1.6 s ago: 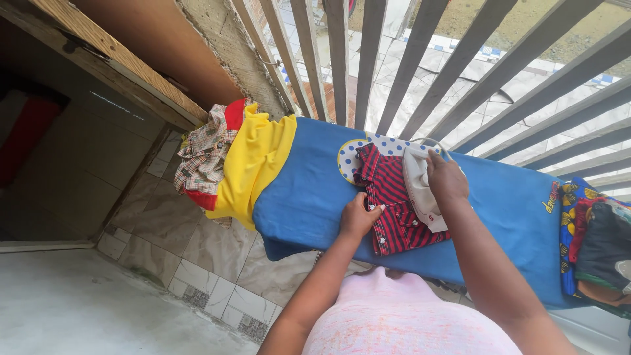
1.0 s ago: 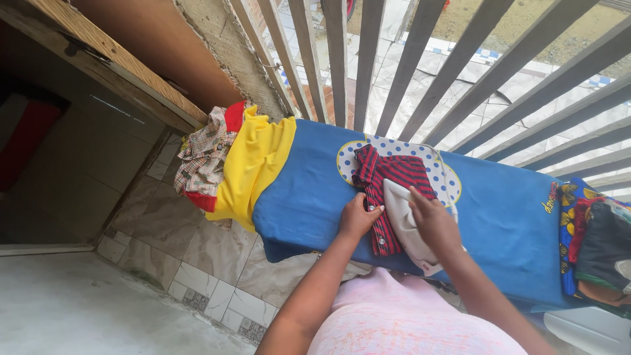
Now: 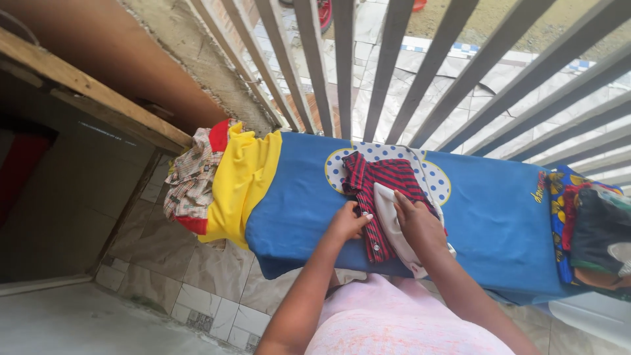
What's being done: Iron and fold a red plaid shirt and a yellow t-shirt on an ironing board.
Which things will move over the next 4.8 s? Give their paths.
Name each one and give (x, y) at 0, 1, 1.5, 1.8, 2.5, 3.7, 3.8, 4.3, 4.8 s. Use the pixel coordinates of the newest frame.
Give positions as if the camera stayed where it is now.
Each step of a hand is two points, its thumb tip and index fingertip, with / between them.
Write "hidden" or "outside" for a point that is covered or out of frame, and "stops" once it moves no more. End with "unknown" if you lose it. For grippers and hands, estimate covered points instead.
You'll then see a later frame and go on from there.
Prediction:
white clothes iron: (402, 230) (405, 227) (405, 227) (406, 227) (406, 225) (401, 206) (404, 205) (434, 215) (462, 233)
left hand: (371, 217)/(360, 205) (375, 170)/(369, 164) (374, 163)/(371, 158) (371, 175)/(369, 167) (378, 173)/(375, 165) (382, 226)/(383, 207) (383, 225)/(383, 209) (384, 222)/(386, 209) (364, 224)/(360, 210)
right hand: (396, 208)/(397, 191) (398, 210)/(399, 193) (400, 211)/(401, 194) (401, 210)/(403, 193) (400, 208)/(401, 191) (400, 183)/(403, 169) (401, 180)/(403, 167) (432, 189)/(435, 176) (463, 214)/(467, 199)

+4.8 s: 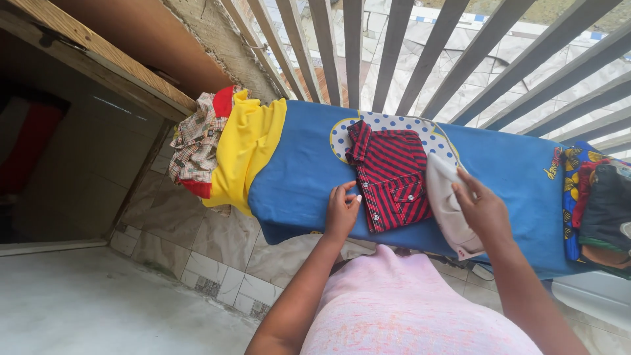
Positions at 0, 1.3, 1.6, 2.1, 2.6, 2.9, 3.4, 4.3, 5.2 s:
white clothes iron: (455, 205) (424, 207) (422, 182) (424, 173) (455, 206) (431, 208) (451, 210) (399, 208) (390, 194)
red and navy striped shirt: (390, 177) (381, 179) (379, 180) (382, 178) (391, 179) (384, 179) (392, 181) (391, 172) (375, 167)
left hand: (359, 197)/(355, 183) (367, 210)/(355, 190) stops
right hand: (455, 186)/(461, 171) (422, 186)/(426, 171) (419, 156)/(423, 143) (424, 144)/(430, 135) (458, 176)/(463, 167) (432, 195)/(437, 178) (455, 187)/(461, 174) (390, 188)/(391, 173) (380, 172)/(383, 157)

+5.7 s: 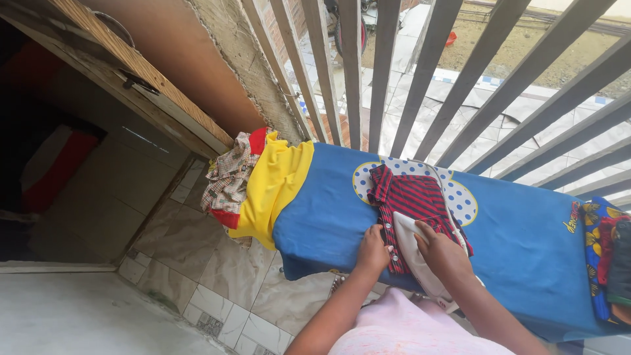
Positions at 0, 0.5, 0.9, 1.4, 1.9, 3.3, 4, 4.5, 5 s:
white clothes iron: (424, 254) (418, 226) (453, 234) (447, 250) (466, 238) (515, 270) (526, 256) stops
red and navy striped shirt: (412, 207) (397, 207) (410, 214) (411, 210) (413, 215) (422, 225) (428, 230) (504, 219) outside
left hand: (390, 247)/(379, 225) (391, 247)/(381, 225) (392, 245)/(382, 224) (405, 244)/(380, 217) (400, 247)/(377, 219) (409, 242)/(389, 231) (429, 236)/(428, 223) (513, 225)/(514, 207) outside
right hand: (416, 238)/(417, 221) (412, 202)/(415, 190) (451, 209)/(455, 197) (444, 235)/(445, 218) (463, 216)/(463, 202) (530, 251)/(529, 247) (491, 275)/(483, 267) (526, 262)/(496, 249) outside

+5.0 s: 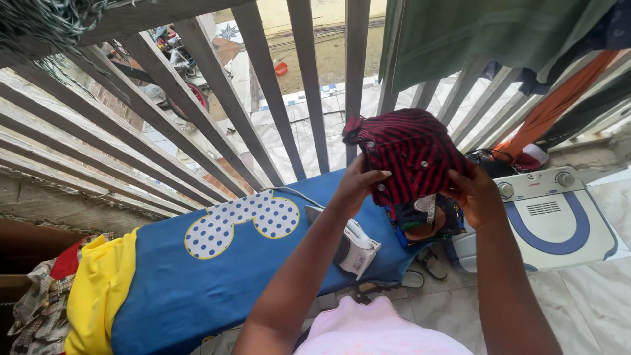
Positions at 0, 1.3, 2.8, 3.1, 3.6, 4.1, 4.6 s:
red and navy striped shirt: (409, 158) (418, 196) stops
yellow t-shirt: (102, 292) (102, 292) (60, 310) (101, 318) (191, 276) (219, 254) (216, 262)
left hand: (385, 173)/(382, 155) outside (99, 297)/(95, 300) (177, 290)/(178, 282) (217, 279)/(210, 269) (218, 278)/(204, 272) (201, 276)/(198, 274)
right hand: (453, 173)/(452, 159) (341, 212)/(339, 201) (210, 309)/(210, 300) (205, 275)/(204, 283) (267, 239)/(263, 241) (288, 243)/(294, 223) (291, 249)/(290, 234)

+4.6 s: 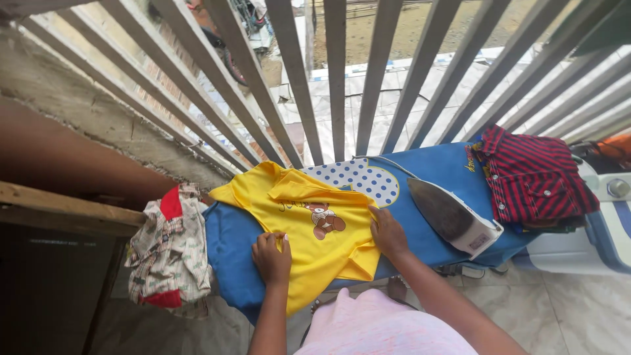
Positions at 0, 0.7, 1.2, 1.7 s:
yellow t-shirt: (306, 225) (312, 227) (323, 214) (332, 214)
left hand: (285, 238)/(281, 235) (279, 237)/(261, 227) (301, 243)/(296, 240) (315, 241)/(314, 238)
right hand: (372, 221)/(372, 206) (385, 219)/(384, 206) (400, 176)/(391, 173) (399, 208)/(405, 194)

